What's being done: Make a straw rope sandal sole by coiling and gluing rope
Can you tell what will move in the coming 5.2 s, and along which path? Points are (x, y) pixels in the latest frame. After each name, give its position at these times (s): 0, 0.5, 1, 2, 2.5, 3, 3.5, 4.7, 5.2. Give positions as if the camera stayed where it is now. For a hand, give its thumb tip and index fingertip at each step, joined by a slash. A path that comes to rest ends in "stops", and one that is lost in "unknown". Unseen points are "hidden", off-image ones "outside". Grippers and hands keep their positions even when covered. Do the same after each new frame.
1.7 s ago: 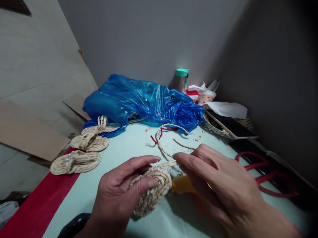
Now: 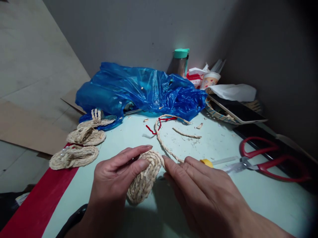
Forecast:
coiled straw rope sole with loose rope end: (145, 177) (143, 176) (143, 176) (145, 178) (146, 178) (145, 177) (148, 174) (169, 194) (170, 196)
left hand: (150, 157)/(151, 148) (148, 156)/(148, 147) (147, 154)/(147, 146) (151, 157)/(145, 148) (150, 155)/(146, 142) (153, 158)/(145, 144) (148, 156)/(145, 143) (158, 171)/(158, 162) (152, 168)/(151, 159)
right hand: (181, 177)/(163, 162) (173, 179)/(161, 169) (174, 187)/(157, 171) (175, 194)/(161, 193) (175, 188)/(158, 163) (172, 189)/(156, 163) (164, 184)/(156, 160) (187, 185)/(172, 169) (200, 141)/(184, 130)

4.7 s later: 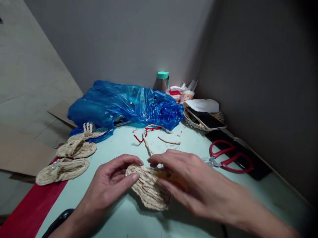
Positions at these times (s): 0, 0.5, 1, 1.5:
coiled straw rope sole with loose rope end: (148, 188) (147, 188) (146, 197) (151, 216)
left hand: (141, 172)/(142, 165) (135, 169)/(135, 162) (131, 176)/(132, 169) (139, 192)/(141, 189)
right hand: (161, 179)/(150, 168) (170, 146)/(157, 138) (170, 160)/(158, 151) (144, 148)/(141, 149)

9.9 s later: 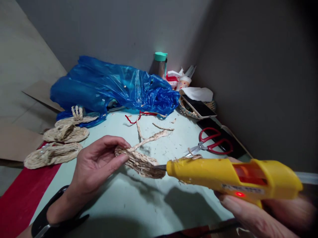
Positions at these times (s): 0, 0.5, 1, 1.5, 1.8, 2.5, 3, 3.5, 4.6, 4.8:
coiled straw rope sole with loose rope end: (141, 163) (109, 133) (135, 162) (144, 165) (145, 164) (143, 163) (142, 161) (142, 157) (149, 153) (148, 160)
yellow hot glue gun: hidden (189, 147) (170, 156) (170, 156) (170, 156) (170, 156) (170, 156) (170, 156) (170, 156) hidden
left hand: (126, 153)/(126, 146) (95, 127)/(91, 120) (119, 148)/(120, 143) (133, 153)/(134, 147) (137, 154)/(137, 149) (139, 152)/(137, 148) (136, 149)/(135, 145) (133, 145)/(132, 140) (130, 155)/(130, 123) (138, 169)/(150, 142)

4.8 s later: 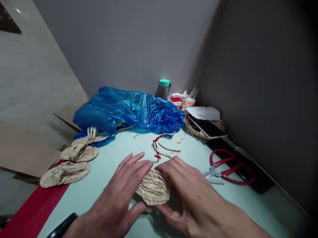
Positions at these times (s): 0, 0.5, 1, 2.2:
coiled straw rope sole with loose rope end: (151, 186) (150, 192) (150, 194) (147, 203)
left hand: (142, 196)/(153, 166) (146, 201)/(154, 175) (144, 203)/(154, 177) (146, 190)/(150, 176)
right hand: (163, 202)/(158, 180) (161, 206)/(155, 186) (161, 207)/(155, 187) (163, 218)/(150, 185)

